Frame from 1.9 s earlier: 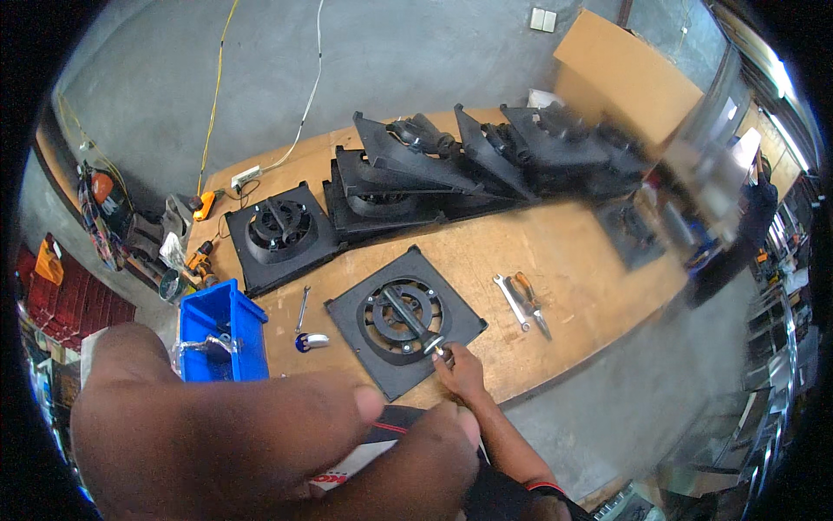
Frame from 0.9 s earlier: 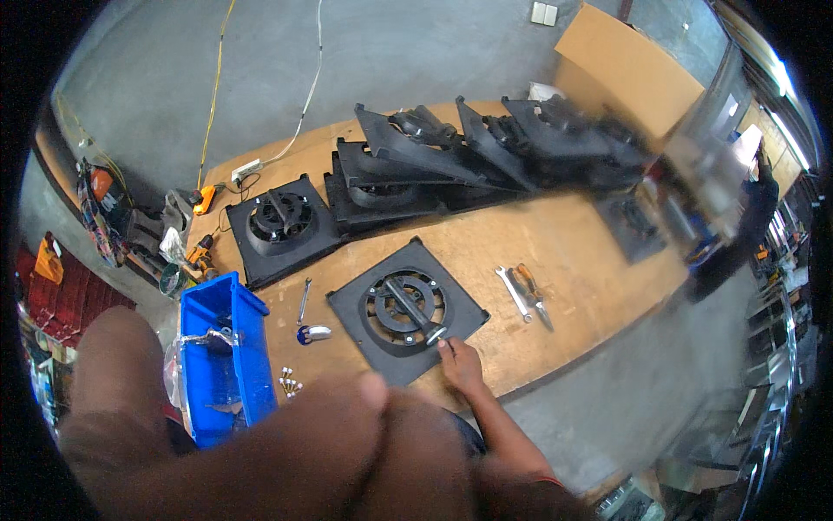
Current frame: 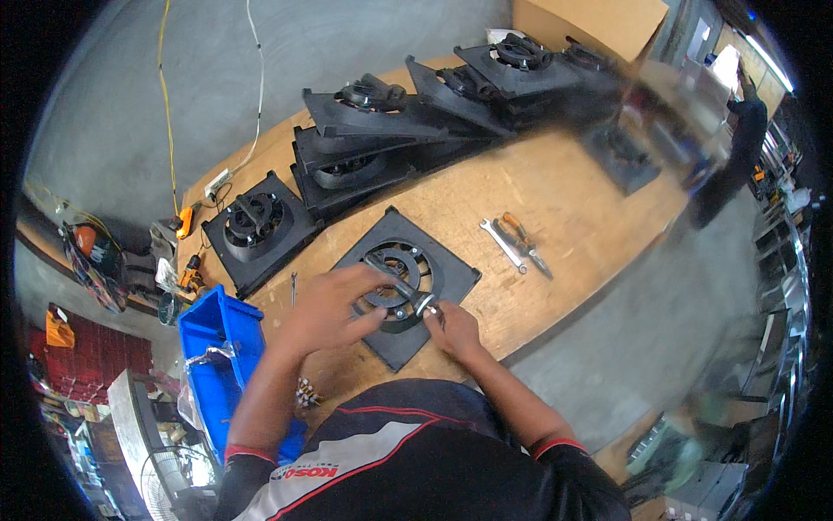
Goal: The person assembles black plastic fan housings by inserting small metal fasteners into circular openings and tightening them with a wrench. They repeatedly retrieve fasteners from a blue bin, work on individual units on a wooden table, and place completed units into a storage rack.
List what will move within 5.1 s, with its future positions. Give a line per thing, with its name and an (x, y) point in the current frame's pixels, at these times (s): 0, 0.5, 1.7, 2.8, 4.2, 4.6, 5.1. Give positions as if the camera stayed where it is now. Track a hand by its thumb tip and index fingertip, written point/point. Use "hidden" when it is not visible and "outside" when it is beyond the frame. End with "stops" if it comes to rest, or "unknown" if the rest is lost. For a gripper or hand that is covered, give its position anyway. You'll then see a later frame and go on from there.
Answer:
left hand: (382, 322)/(390, 284) (418, 322)/(434, 293) stops

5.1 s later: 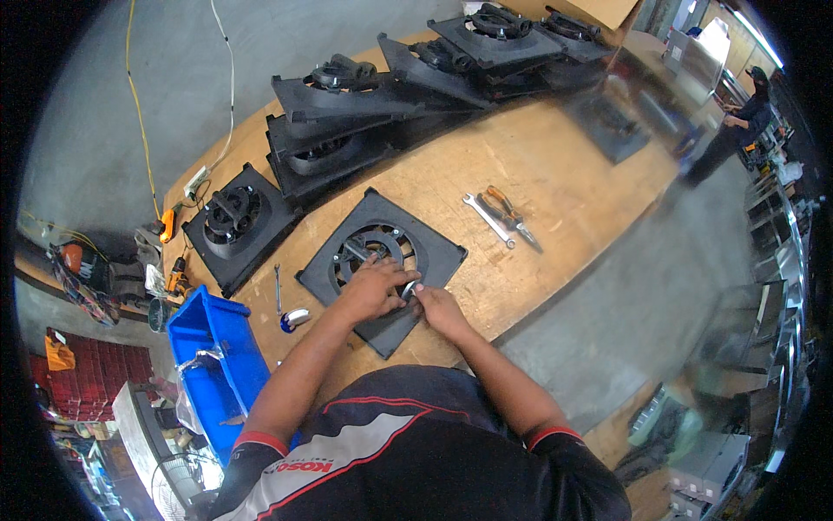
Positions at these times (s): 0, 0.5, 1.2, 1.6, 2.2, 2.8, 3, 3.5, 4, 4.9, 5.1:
black square housing with circular opening: (379, 268) (378, 268) (379, 267) (380, 268) (379, 268) (379, 267) (377, 269) (378, 269) (427, 323) (545, 416) (550, 370)
left hand: (400, 306)/(415, 275) (401, 306)/(414, 276) (401, 306)/(415, 275) (401, 306)/(416, 275) (401, 306)/(415, 274) (401, 305)/(415, 273) (400, 305)/(403, 268) (363, 365)/(356, 344) (364, 354)/(362, 343) (603, 214)/(610, 191) (608, 205)/(613, 186)
right hand: (414, 294)/(415, 299) (419, 289)/(420, 298) (414, 288)/(415, 299) (414, 292)/(413, 304) (416, 288)/(419, 296) (412, 286)/(414, 299) (411, 281)/(419, 275) (384, 277)/(386, 249) (459, 346)/(470, 315) (548, 427)/(559, 423) (548, 380)/(555, 370)

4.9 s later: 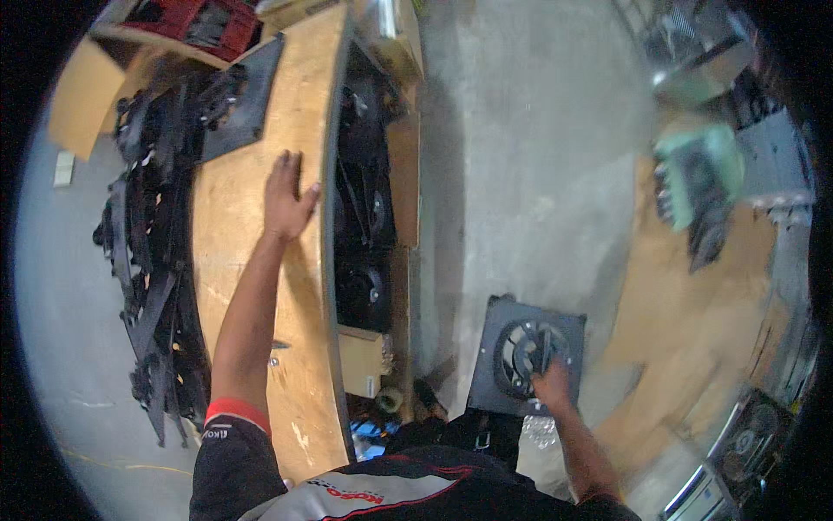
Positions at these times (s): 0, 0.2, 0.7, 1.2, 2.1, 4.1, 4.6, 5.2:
black square housing with circular opening: (528, 357) (484, 322) (396, 304) (357, 294) (347, 269) (358, 263) hidden hidden
left hand: (313, 186)/(294, 155) (300, 178)/(286, 150) (293, 183)/(276, 153) (275, 203)/(252, 170) (277, 198)/(240, 172) unknown
right hand: (533, 377)/(547, 355) (478, 350)/(483, 325) (379, 313)/(378, 310) (348, 320)/(348, 320) (329, 276)/(331, 272) (373, 395)/(386, 375) (495, 315)/(495, 301) (286, 341)/(277, 324)

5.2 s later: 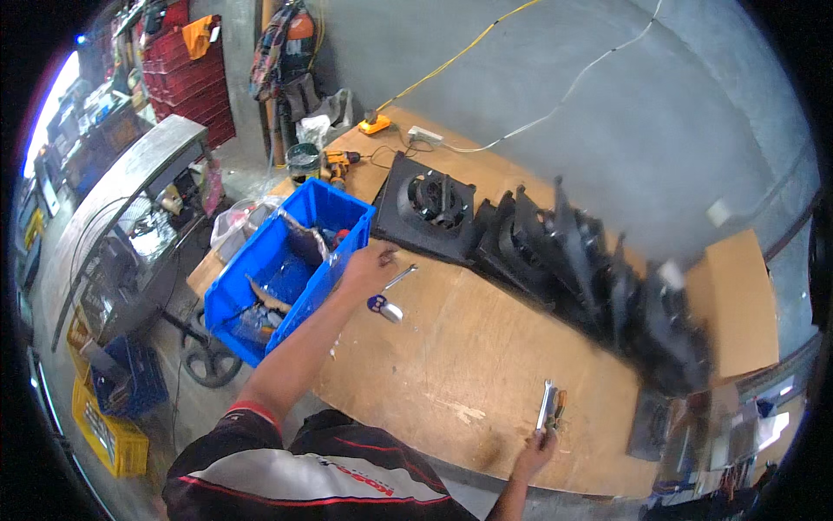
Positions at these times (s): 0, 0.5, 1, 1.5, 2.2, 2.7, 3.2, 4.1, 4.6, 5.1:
black square housing with circular opening: (429, 204) (428, 211) (437, 198) (489, 297) (476, 358) stops
small brass threaded fitting: hidden hidden hidden hidden hidden hidden (348, 334) (400, 368) (406, 362) (408, 368)
small black socket tool: hidden (492, 513) outside (505, 514) (563, 494) (430, 379) hidden hidden hidden hidden
left hand: (394, 262)/(392, 248) (447, 209)/(442, 179) (431, 180)/(436, 147) (466, 293)/(476, 241) (497, 350)/(494, 324) (345, 281)/(343, 273) (329, 247)/(326, 231) (284, 304)/(286, 301) stops
right hand: (535, 438)/(545, 432) (480, 498)/(486, 497) outside (502, 510)/(508, 506) (556, 491)/(561, 485) (422, 383)/(425, 369) (354, 336)/(353, 325) (397, 372)/(400, 366) (405, 365)/(408, 361) (403, 372)/(407, 368)

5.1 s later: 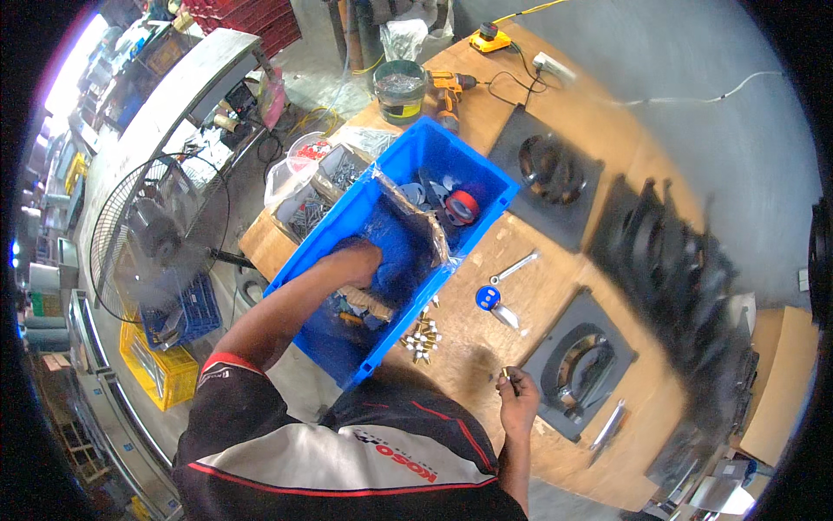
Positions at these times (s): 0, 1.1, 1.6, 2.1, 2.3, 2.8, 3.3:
small brass threaded fitting: (506, 374) (487, 388) (526, 389) (558, 405) (560, 424) (548, 427) (553, 420)
small black socket tool: hidden hidden (533, 402) (553, 429) (560, 437) (549, 441) (553, 433)
left hand: (364, 278)/(363, 270) (481, 397)/(478, 378) (397, 256)/(393, 246) (429, 189)/(429, 183) (406, 211)/(407, 201) (414, 227)/(410, 199) (436, 199)/(434, 196)
right hand: (501, 379)/(505, 372) (481, 396)/(491, 380) (523, 395)/(529, 385) (553, 413)/(560, 406) (555, 426)/(563, 420) (543, 432)/(548, 426) (549, 425)/(554, 418)

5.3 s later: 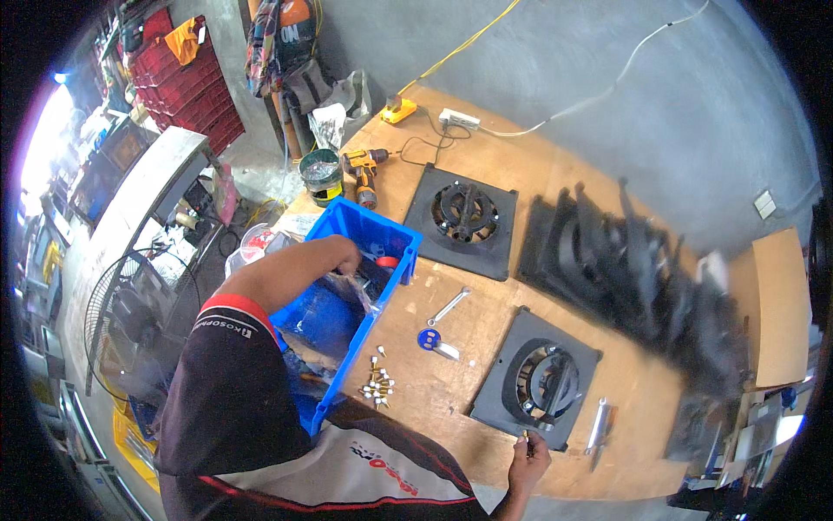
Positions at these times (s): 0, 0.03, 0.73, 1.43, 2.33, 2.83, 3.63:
black square housing with circular opening: (538, 380) (538, 380) (538, 380) (538, 380) (538, 380) (538, 380) (555, 380)
small brass threaded fitting: (525, 435) (524, 436) (519, 432) (490, 435) (527, 445) (520, 415) (544, 413)
small black socket tool: (530, 447) (529, 448) (523, 444) (496, 444) (530, 453) (519, 426) (545, 422)
bunch of silver metal discs: hidden hidden (406, 274) (411, 340) (428, 357) stops
silver slotted metal disc: hidden hidden hidden (417, 349) (522, 432) (517, 403) (546, 406)
left hand: (344, 290)/(338, 283) (344, 288)/(337, 281) (408, 297)/(410, 271) (400, 353)/(407, 320) (519, 431)/(518, 416) (522, 404)/(514, 403) (552, 405)/(542, 409)
right hand: (520, 440)/(525, 435) (521, 441)/(525, 436) (513, 437)/(520, 430) (486, 440)/(490, 431) (523, 450)/(529, 439) (515, 422)/(517, 420) (539, 420)/(542, 416)

